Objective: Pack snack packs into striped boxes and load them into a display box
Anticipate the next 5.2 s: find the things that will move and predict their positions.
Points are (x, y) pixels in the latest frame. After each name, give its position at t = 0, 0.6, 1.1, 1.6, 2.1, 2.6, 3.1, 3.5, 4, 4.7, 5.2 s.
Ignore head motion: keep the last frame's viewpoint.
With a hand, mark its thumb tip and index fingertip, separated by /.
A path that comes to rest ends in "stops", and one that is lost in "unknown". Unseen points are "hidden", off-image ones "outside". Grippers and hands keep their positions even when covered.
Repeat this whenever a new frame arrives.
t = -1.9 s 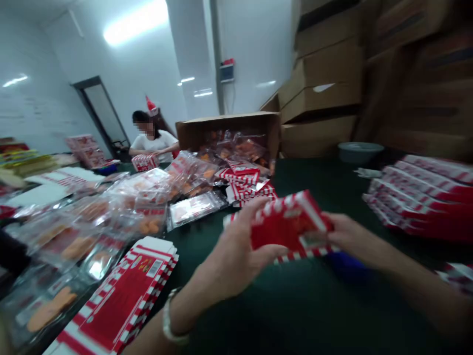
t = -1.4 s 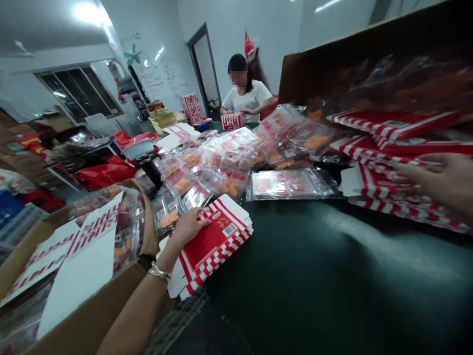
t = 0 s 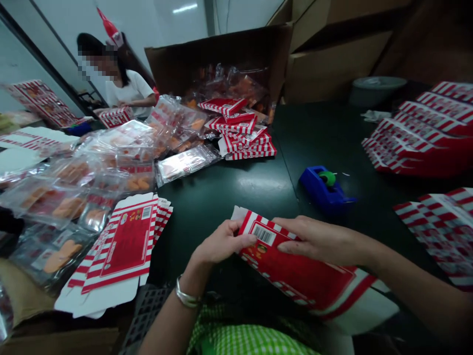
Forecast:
red-and-white striped box: (303, 268) (289, 261) (287, 288) (279, 258) (289, 288) (298, 313) (297, 319) (298, 325) (304, 325) (303, 318) (304, 318)
left hand: (258, 238)/(261, 236) (259, 233)/(262, 238) (260, 229)/(255, 237) (280, 252)/(274, 235) (272, 247)/(257, 219) (270, 238)/(265, 237) (270, 244)/(268, 246) (275, 252)/(274, 255) (284, 244)/(286, 248) (281, 252)/(265, 240) (277, 253)/(266, 246)
right hand: (279, 244)/(272, 242) (275, 231)/(261, 226) (273, 251)/(261, 249) (299, 227)/(288, 213) (315, 252)/(311, 225) (322, 251)/(322, 252) (305, 251)/(309, 256) (307, 264)/(301, 266) (320, 256)/(307, 259) (330, 266)/(312, 253) (324, 262)/(309, 256)

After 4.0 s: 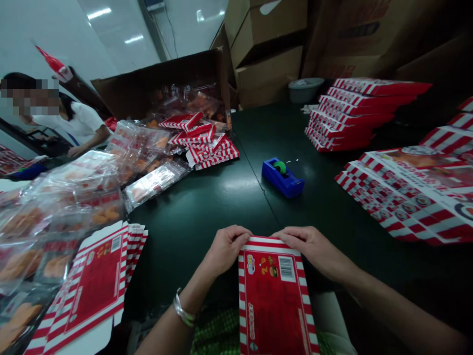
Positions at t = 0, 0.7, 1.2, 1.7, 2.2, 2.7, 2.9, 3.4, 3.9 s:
red-and-white striped box: (273, 304) (272, 297) (273, 297) (272, 298) (268, 271) (266, 287) (266, 273) (264, 283) (245, 213)
left hand: (250, 235)/(254, 238) (245, 243)/(235, 236) (244, 245)/(235, 242) (247, 245)/(246, 247) (246, 237)/(243, 243) (245, 238)/(243, 243) (244, 236)/(243, 242) (239, 228)/(234, 231) (278, 258)/(298, 265)
right hand: (276, 236)/(271, 243) (286, 243)/(276, 237) (281, 241)/(274, 240) (281, 245)/(272, 245) (292, 175)/(296, 171) (301, 170)/(299, 171) (301, 175)/(298, 176) (299, 180)/(296, 184) (305, 235)/(306, 245)

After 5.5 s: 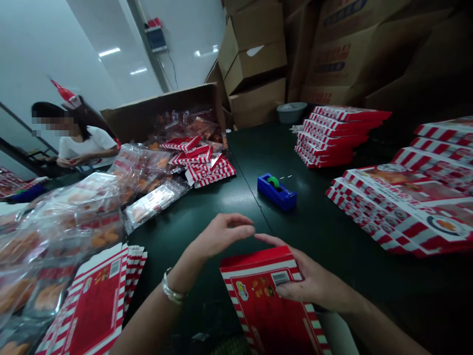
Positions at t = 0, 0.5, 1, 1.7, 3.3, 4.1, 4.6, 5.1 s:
red-and-white striped box: (272, 306) (273, 308) (275, 297) (277, 309) hidden (247, 161) stops
red-and-white striped box: (95, 304) (95, 304) (95, 304) (95, 304) (98, 324) (145, 278) (214, 253) (244, 246)
red-and-white striped box: hidden hidden hidden hidden hidden (149, 328) (206, 253) (206, 253)
left hand: (252, 232)/(253, 229) (241, 223)/(242, 229) (245, 251)/(262, 261) (262, 285)/(259, 265) (80, 300)/(64, 303) (120, 255)/(119, 253) (199, 237)/(186, 218) (226, 235)/(229, 231)
right hand: (279, 290)/(256, 237) (274, 270)/(261, 230) (267, 267)/(268, 251) (258, 295)/(273, 283) (205, 199)/(204, 196) (147, 243)/(156, 224) (229, 238)/(224, 235) (232, 234)/(224, 225)

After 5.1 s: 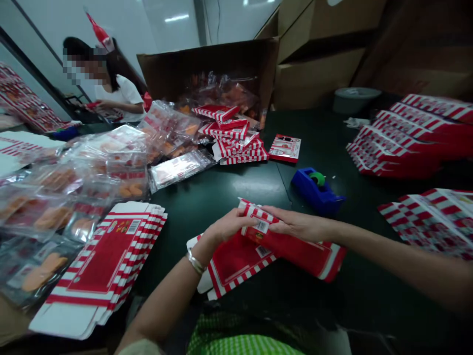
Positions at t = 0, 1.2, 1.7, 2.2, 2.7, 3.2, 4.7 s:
red-and-white striped box: (296, 245) (317, 290) (321, 298) (318, 296) (333, 308) (330, 317) (324, 319)
left hand: (256, 222)/(259, 218) (282, 289)/(256, 244) (283, 265)/(260, 232) (277, 248)/(268, 234) (278, 237)/(271, 233) (286, 244)/(275, 232) (291, 243)/(290, 249)
right hand: (269, 224)/(255, 210) (320, 262)/(305, 244) (328, 285)/(300, 259) (327, 268)/(307, 238) (325, 253)/(320, 246) (327, 257)/(325, 257) (304, 247)/(304, 252)

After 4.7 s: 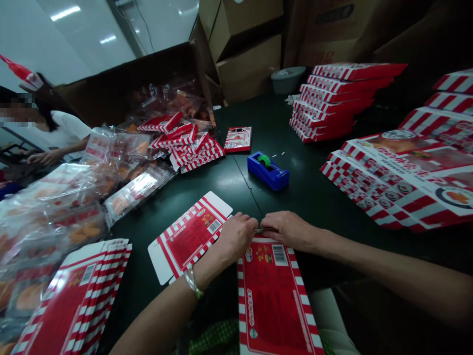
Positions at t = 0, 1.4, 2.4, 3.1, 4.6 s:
red-and-white striped box: (273, 298) (277, 307) (274, 314) (272, 321) (269, 279)
left hand: (253, 229)/(254, 235) (256, 243)/(268, 239) (244, 251)/(246, 251) (243, 252)/(241, 249) (251, 242)/(250, 244)
right hand: (264, 229)/(267, 233) (278, 245)/(276, 254) (291, 241)/(278, 239) (292, 250)/(289, 251) (282, 169)/(278, 171)

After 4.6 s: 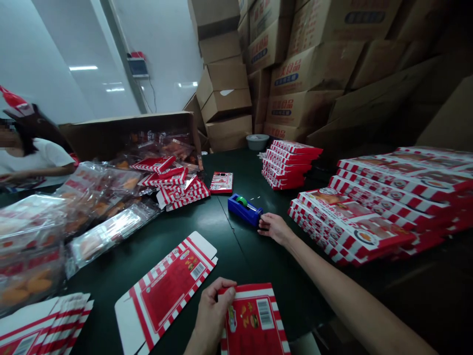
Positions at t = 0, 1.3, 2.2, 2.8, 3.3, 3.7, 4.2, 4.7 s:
red-and-white striped box: (253, 323) (213, 245) (251, 308) (231, 209) (226, 186) stops
red-and-white striped box: (169, 290) (169, 290) (169, 290) (180, 283) (190, 271) (238, 293) (226, 295) (220, 273)
left hand: (235, 284)/(234, 289) (244, 288)/(266, 287) (249, 263)/(243, 249) (160, 282)/(153, 255) (167, 269)/(170, 267) (191, 282)/(179, 256) (188, 287)/(195, 283) (218, 278)/(204, 261)
right hand: (258, 212)/(256, 214) (267, 260)/(248, 260) (257, 283)/(259, 272) unknown

